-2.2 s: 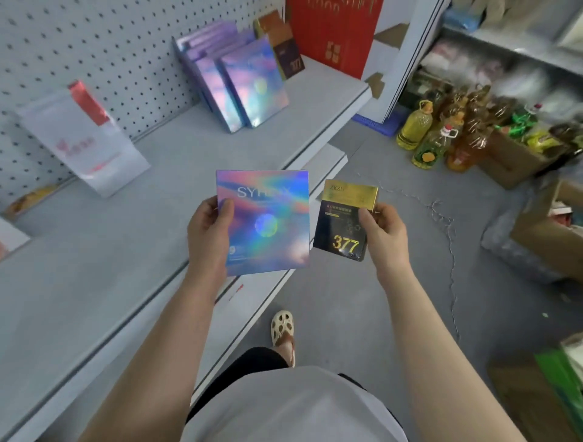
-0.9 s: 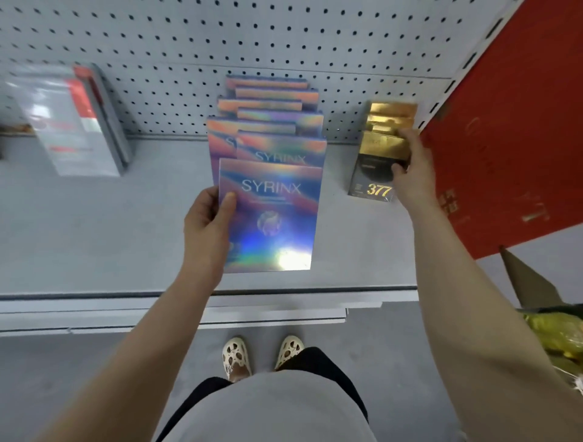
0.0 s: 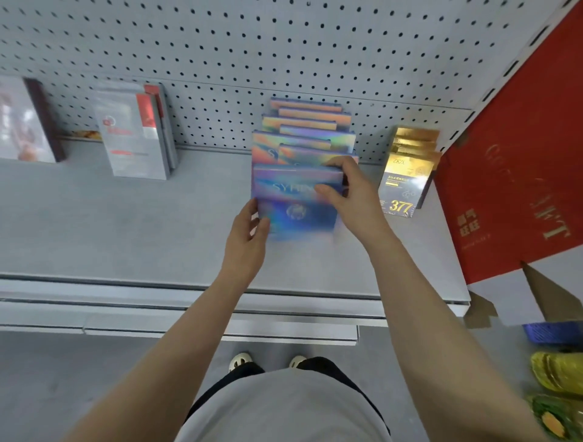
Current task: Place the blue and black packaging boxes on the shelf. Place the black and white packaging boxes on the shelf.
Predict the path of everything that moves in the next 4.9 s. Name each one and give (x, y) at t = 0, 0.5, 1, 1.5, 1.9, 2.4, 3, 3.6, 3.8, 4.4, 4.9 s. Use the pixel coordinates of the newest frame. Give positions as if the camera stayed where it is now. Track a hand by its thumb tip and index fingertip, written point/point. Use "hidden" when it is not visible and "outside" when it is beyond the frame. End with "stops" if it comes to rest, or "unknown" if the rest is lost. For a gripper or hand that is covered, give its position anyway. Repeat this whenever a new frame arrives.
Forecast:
left hand: (264, 218)/(262, 200) (265, 217)/(256, 197) (126, 289)/(129, 274) outside outside outside outside outside outside outside outside
right hand: (318, 189)/(326, 170) (323, 190)/(330, 159) (236, 250)/(234, 235) outside outside outside outside outside outside outside outside

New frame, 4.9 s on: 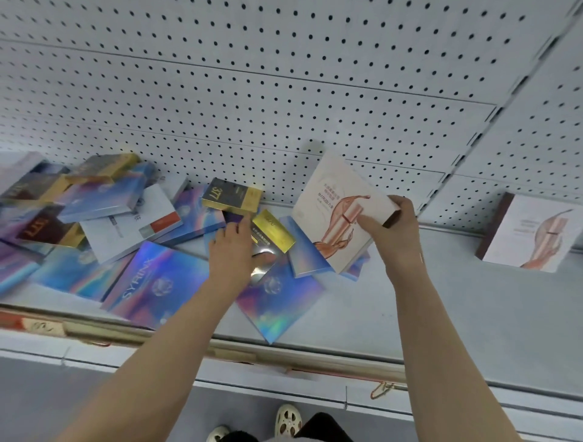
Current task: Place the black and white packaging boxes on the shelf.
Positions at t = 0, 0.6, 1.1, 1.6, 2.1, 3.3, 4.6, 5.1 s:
white box with serum bottle picture: (344, 212) (358, 271) (473, 373) (559, 294) (514, 241) (501, 239) stops
black and gold 377 box: (264, 239) (261, 265) (372, 326) (490, 311) (487, 259) outside outside outside
left hand: (274, 256)/(244, 219) (245, 254)/(250, 256) (358, 300)/(366, 311) (468, 291)/(477, 300) (463, 241)/(471, 248) outside outside outside
right hand: (360, 218)/(381, 202) (408, 268)/(413, 266) (561, 403)/(570, 397) outside (569, 225)/(575, 211) outside outside outside

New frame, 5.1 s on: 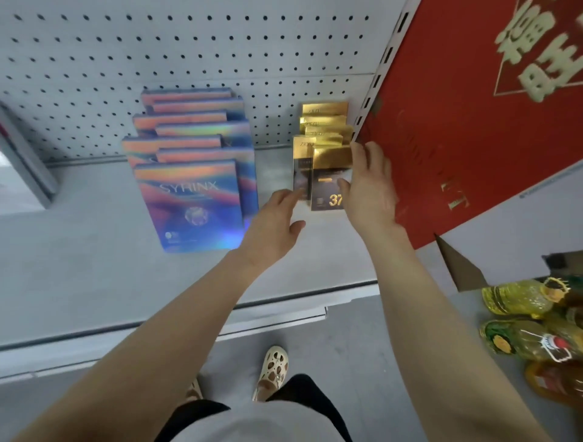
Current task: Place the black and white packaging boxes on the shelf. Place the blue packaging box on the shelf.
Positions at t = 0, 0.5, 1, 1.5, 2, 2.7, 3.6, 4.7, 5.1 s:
left hand: (300, 220)/(300, 189) (156, 308)/(160, 288) outside outside outside outside outside outside outside
right hand: (344, 182)/(357, 147) (220, 282)/(223, 265) outside outside outside outside outside outside outside

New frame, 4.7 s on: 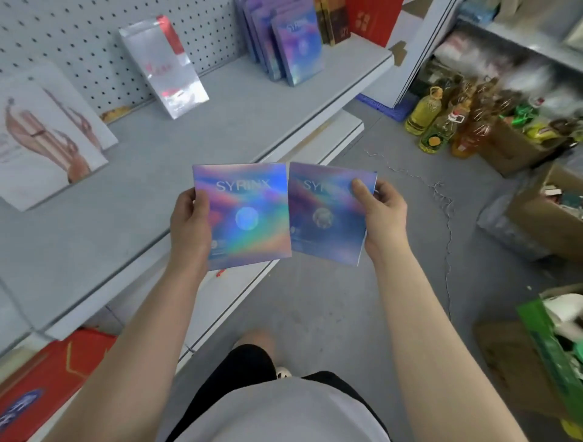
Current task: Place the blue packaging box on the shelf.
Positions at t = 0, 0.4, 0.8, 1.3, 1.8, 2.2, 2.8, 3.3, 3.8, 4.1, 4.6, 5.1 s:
blue holographic SYRINX box: (330, 214) (353, 109) (327, 48) (298, 52) (284, 49) stops
blue holographic SYRINX box: (243, 215) (276, 125) (271, 79) (289, 78) (321, 55) (316, 55) (312, 50) (318, 46) stops
left hand: (202, 190)/(209, 196) (245, 97)/(253, 102) (244, 57)/(254, 60) (268, 65)/(276, 68) (311, 38)/(307, 41) (317, 65)/(297, 52) (310, 63)/(294, 49) (286, 107)/(279, 97) (236, 349)/(223, 342) outside outside outside
right hand: (353, 183)/(354, 187) (375, 81)/(374, 86) (340, 22)/(340, 23) (306, 29)/(299, 15) (329, 29)/(320, 21) (325, 42)/(313, 15) (322, 36)/(310, 9) (304, 79)/(294, 78) (234, 261)/(220, 263) (146, 366)/(131, 370) outside outside

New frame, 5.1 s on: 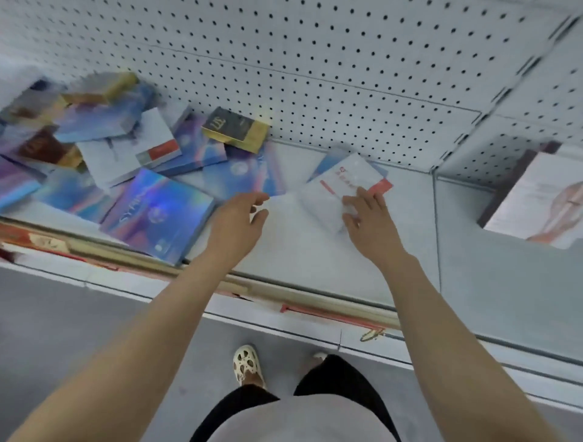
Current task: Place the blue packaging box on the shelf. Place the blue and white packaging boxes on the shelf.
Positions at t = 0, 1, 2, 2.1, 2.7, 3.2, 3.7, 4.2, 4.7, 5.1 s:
white box with red corner label: (344, 191) (435, 186) (408, 199) (408, 199) (445, 275) outside outside outside outside outside
blue holographic SYRINX box: (330, 164) (358, 219) (343, 216) (344, 216) (339, 238) (432, 338) outside outside outside outside
left hand: (262, 210)/(265, 198) (331, 220)/(359, 193) (332, 215)/(315, 192) (331, 212)/(312, 192) (311, 216)/(316, 218) (420, 311)/(425, 316) outside outside outside outside
right hand: (348, 216)/(346, 207) (464, 188)/(463, 184) (423, 193)/(427, 195) (425, 193)/(428, 193) (483, 276)/(478, 280) outside outside outside outside outside

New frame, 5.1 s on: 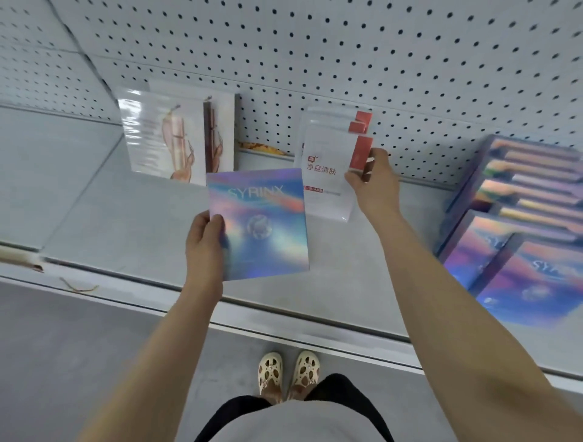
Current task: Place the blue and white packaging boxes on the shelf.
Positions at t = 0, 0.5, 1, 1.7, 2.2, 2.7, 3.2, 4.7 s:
blue holographic SYRINX box: (259, 223) (335, 257) (439, 174) (431, 157) (437, 166) (443, 165) (444, 176) hidden
left hand: (217, 220)/(225, 223) (297, 232)/(301, 236) (388, 190)/(382, 162) (400, 196)/(379, 165) (403, 194)/(384, 165) (403, 189)/(392, 163) (269, 264)/(270, 244) outside
right hand: (348, 173)/(362, 155) (370, 213)/(375, 200) (455, 161)/(466, 147) (456, 145)/(445, 129) (465, 155)/(454, 133) (475, 151)/(467, 132) (350, 221)/(344, 206) outside

